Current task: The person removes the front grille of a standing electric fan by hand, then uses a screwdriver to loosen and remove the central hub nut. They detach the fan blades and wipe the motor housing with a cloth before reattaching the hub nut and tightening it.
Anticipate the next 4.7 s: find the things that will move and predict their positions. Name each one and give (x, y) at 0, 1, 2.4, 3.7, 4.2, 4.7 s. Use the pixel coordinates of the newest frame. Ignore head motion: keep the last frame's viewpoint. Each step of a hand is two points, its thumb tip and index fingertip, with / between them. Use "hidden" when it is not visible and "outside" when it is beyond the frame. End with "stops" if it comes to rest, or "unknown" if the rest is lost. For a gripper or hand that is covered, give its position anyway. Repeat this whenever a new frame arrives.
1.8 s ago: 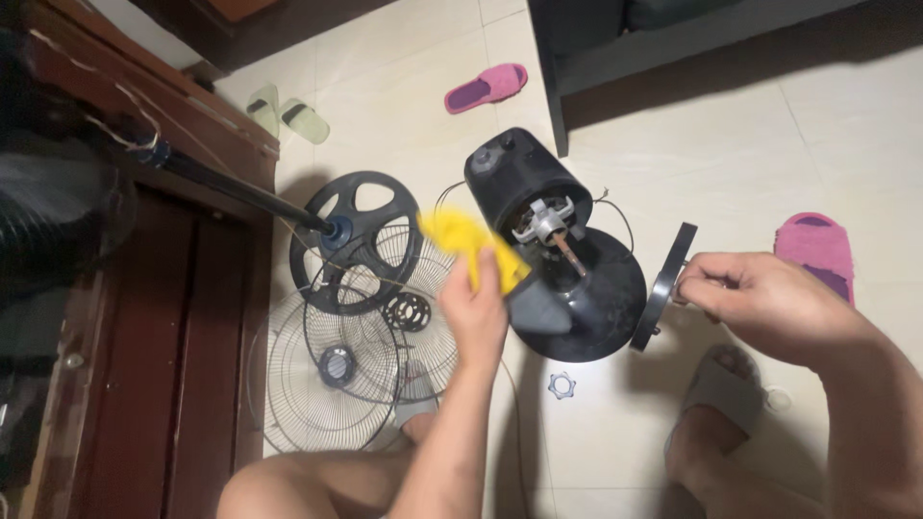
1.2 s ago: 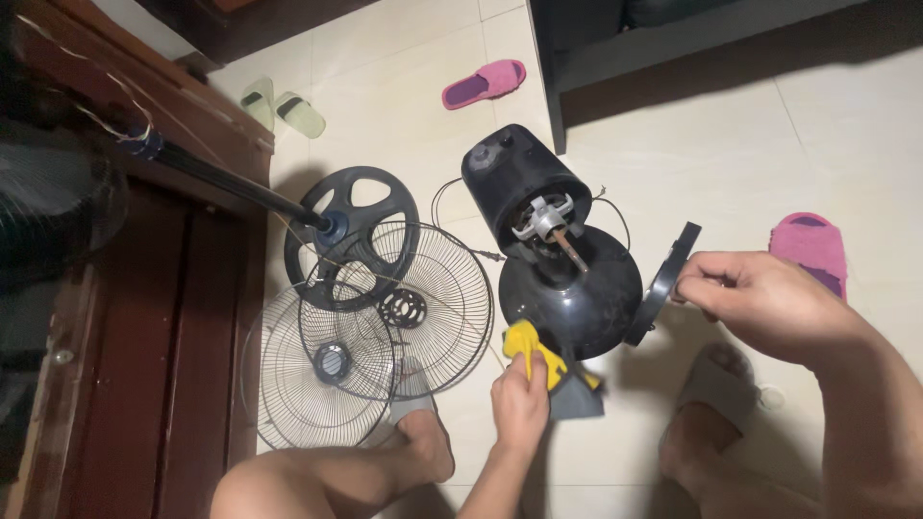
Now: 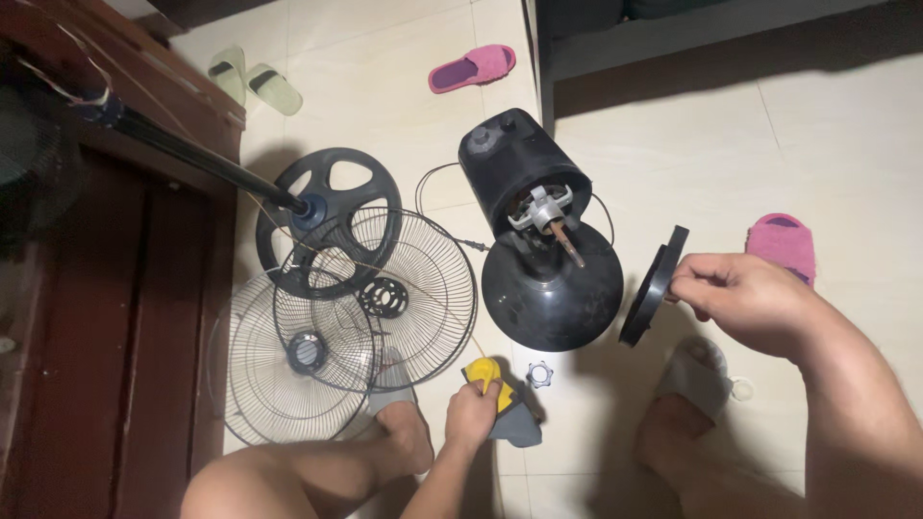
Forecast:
yellow and gray cloth: (502, 399) (468, 427) stops
black plastic motor cover: (653, 285) (642, 272) (630, 266) (603, 274) (609, 282) (623, 302)
small metal screwdriver: hidden hidden hidden (721, 297) (726, 274) (707, 298)
left hand: (497, 380)/(491, 397) (449, 362)/(472, 373) (606, 306)/(596, 294) (557, 286)/(566, 291) (555, 284)/(550, 304) (583, 301)/(592, 304)
right hand: (672, 284)/(675, 305) (659, 266)/(663, 283) (668, 264)/(648, 282) (712, 309)/(689, 314) (734, 310)/(690, 283) (650, 299)/(679, 289)

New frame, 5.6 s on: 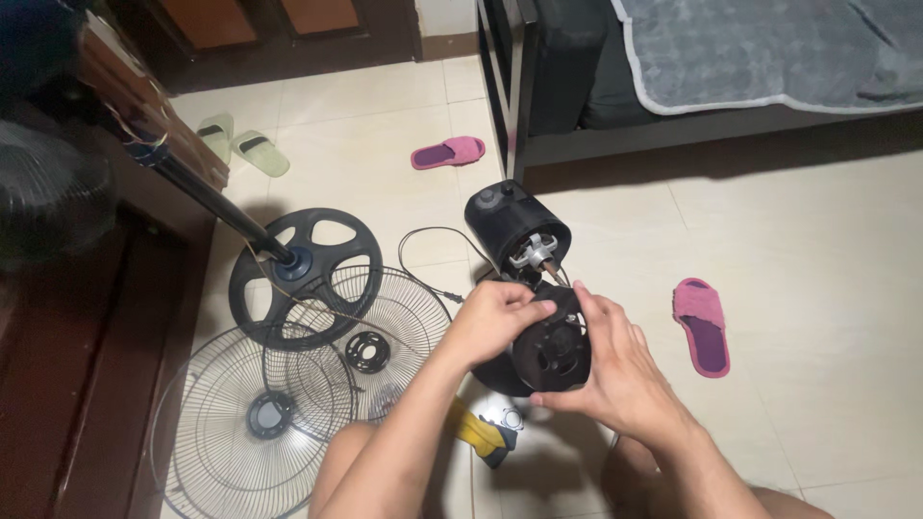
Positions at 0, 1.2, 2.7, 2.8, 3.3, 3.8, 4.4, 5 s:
black plastic motor cover: (554, 342) (558, 316) (583, 334) (585, 333) (591, 336) (567, 331) (542, 270) (507, 248)
left hand: (550, 306)/(539, 319) (548, 313)/(534, 318) (537, 317)/(539, 337) (536, 317)/(538, 337) (565, 321)/(545, 331) (555, 310)/(538, 324) (467, 216)/(432, 226) (480, 220)/(447, 227)
right hand: (537, 406)/(580, 278) (618, 346)/(615, 276) (650, 310)/(634, 314) (659, 315)/(638, 314) (551, 395)/(608, 292) (528, 374)/(590, 294) (511, 316)/(593, 257) (490, 304)/(569, 227)

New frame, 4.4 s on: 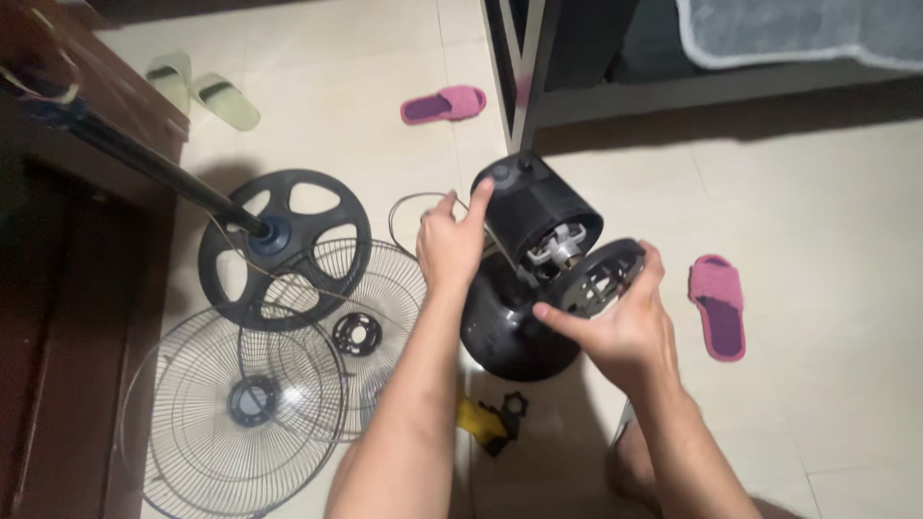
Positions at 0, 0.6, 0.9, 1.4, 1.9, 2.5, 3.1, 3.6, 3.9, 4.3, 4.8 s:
black plastic motor cover: (598, 283) (551, 249) (549, 248) (547, 247) (565, 251) (568, 243) stops
small metal screwdriver: hidden hidden hidden hidden hidden (675, 292) (663, 288) (682, 278) (634, 270) (584, 266) (578, 258)
left hand: (489, 184)/(446, 192) (506, 190)/(464, 193) (503, 190)/(476, 194) (507, 191)/(477, 194) (499, 183)/(449, 176) (557, 238)/(558, 216) (654, 290)/(650, 275) (617, 288)/(624, 282) (574, 271)/(575, 272) (524, 224)/(442, 129) (527, 225)/(456, 175)
right hand: (542, 316)/(648, 243) (516, 297)/(619, 204) (517, 302)/(614, 205) (506, 294)/(610, 199) (555, 288)/(614, 217) (671, 278)/(640, 270) (662, 272)/(616, 260) (645, 297)/(632, 283) (616, 278)/(609, 269) (562, 269)/(560, 265) (555, 256)/(555, 253)

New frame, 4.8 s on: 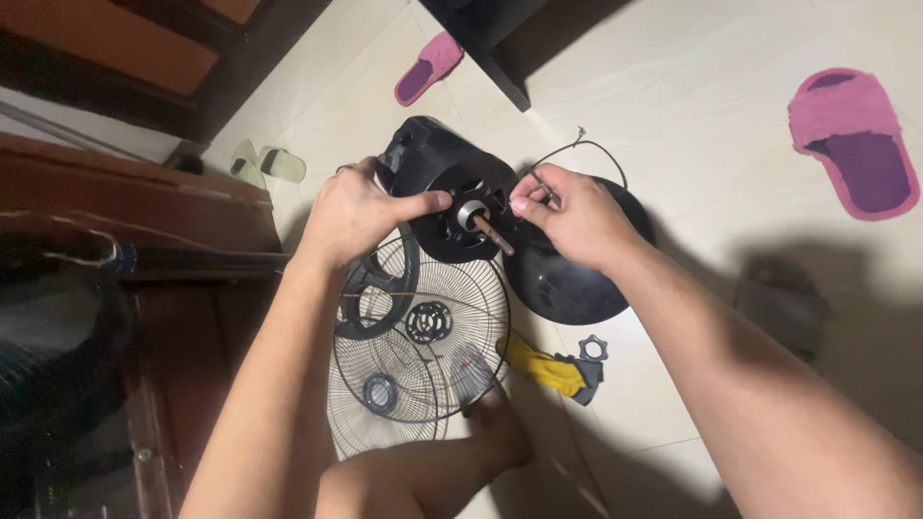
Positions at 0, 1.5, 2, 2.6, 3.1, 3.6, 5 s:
black plastic motor cover: (467, 215) (472, 198) (478, 199) (474, 197) (471, 195) (467, 195) (459, 209)
small metal screwdriver: (547, 192) (553, 159) (550, 161) (548, 166) (545, 166) (529, 169) (519, 158)
left hand: (442, 205)/(377, 185) (422, 108)/(400, 151) (462, 183)/(404, 187) (454, 170)/(401, 183) (456, 171)/(395, 192) (459, 168)/(406, 185) (456, 172)/(411, 178)
right hand: (515, 206)/(522, 198) (545, 151)/(554, 150) (540, 152)/(545, 153) (530, 159)/(532, 162) (510, 178)/(508, 176) (494, 187)/(500, 179) (487, 184)/(500, 171)

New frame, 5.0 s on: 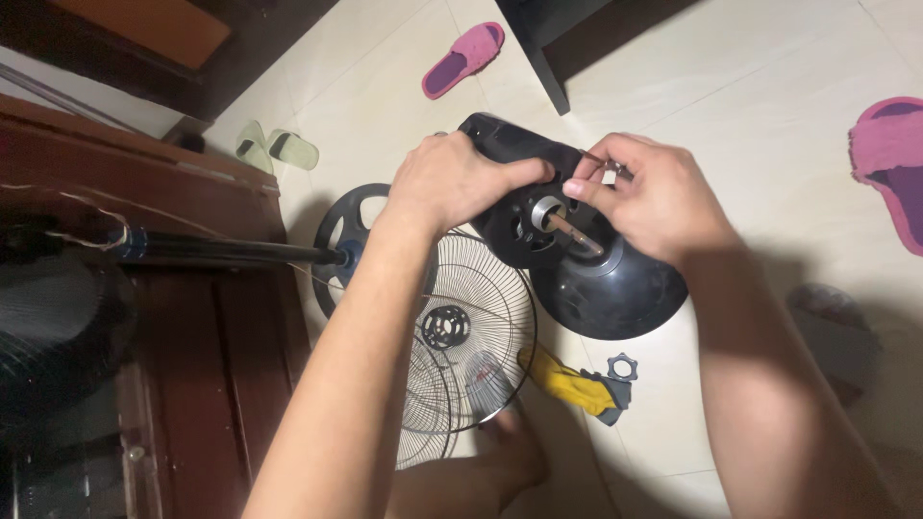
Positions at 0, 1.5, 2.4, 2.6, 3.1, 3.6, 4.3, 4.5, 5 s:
small metal screwdriver: (609, 166) (591, 194) (594, 192) (596, 190) (608, 184) (612, 184) (584, 195) stops
left hand: (543, 176)/(480, 179) (541, 170)/(490, 161) stops
right hand: (570, 191)/(582, 178) (603, 207)/(609, 200) (602, 203)/(607, 191) (604, 200)/(609, 188) (613, 191)/(615, 180) (611, 190)/(613, 177) (597, 202)/(598, 198) (596, 197)/(616, 203) (595, 193)/(613, 199)

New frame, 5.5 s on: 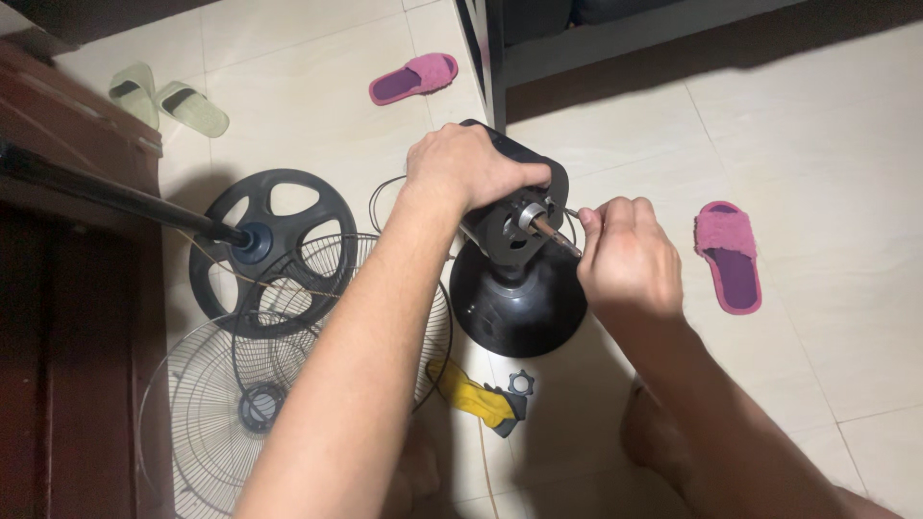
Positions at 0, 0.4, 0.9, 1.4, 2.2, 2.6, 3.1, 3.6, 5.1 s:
small metal screwdriver: (573, 213) (574, 212) (578, 214) (587, 212) (569, 178) (572, 171) (611, 173) (600, 180) (584, 187)
left hand: (542, 183)/(483, 170) (541, 183)/(483, 174) (542, 180)/(482, 173) (544, 180)/(480, 174) (547, 175)/(486, 163) (547, 173)/(476, 178) (539, 175)/(472, 184) (549, 171)/(477, 178) (557, 165)/(475, 170)
right hand: (586, 212)/(603, 219) (587, 211)/(603, 219) (584, 215)/(602, 228) (582, 212)/(598, 217) (550, 194)/(557, 206) (546, 193)/(547, 202) (581, 194)/(575, 200) (567, 206)/(565, 201) (555, 193)/(560, 187)

